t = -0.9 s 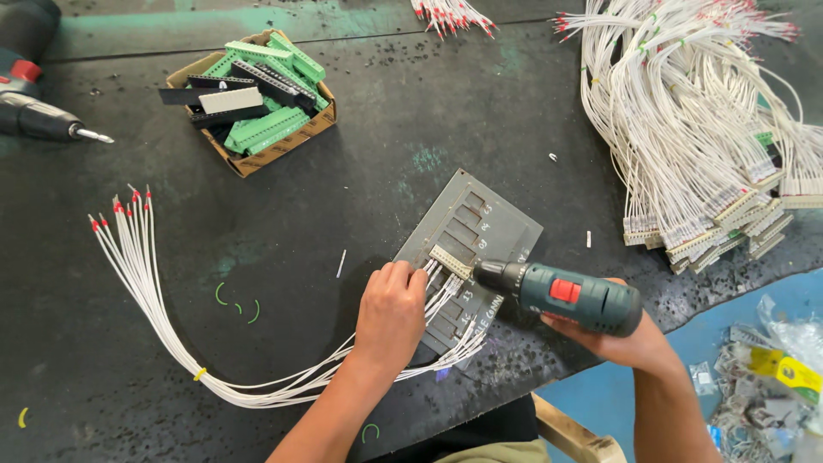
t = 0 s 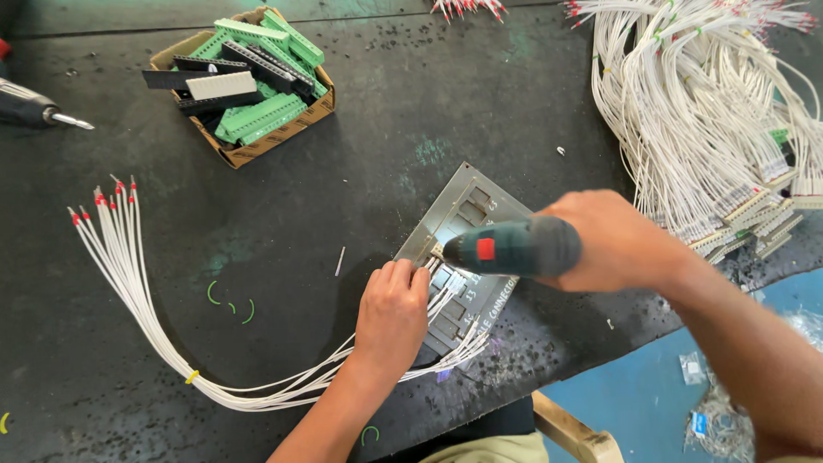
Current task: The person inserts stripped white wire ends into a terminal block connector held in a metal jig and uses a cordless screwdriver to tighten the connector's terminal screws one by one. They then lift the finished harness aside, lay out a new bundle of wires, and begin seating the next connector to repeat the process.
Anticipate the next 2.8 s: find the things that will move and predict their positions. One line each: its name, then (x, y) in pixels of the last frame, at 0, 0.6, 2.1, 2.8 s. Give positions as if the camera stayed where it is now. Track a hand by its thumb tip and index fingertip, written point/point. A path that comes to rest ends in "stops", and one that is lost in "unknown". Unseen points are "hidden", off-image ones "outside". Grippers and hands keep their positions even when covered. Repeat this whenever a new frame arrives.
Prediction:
teal cordless screwdriver with red switch: (512, 248) (522, 255) (535, 271) (537, 272)
left hand: (416, 291)/(420, 288) (455, 325)/(446, 323) (427, 299)/(425, 299) (427, 300)/(425, 298)
right hand: (536, 274)/(536, 248) (538, 285)/(541, 264) (523, 301)/(524, 281) (523, 301)/(523, 281)

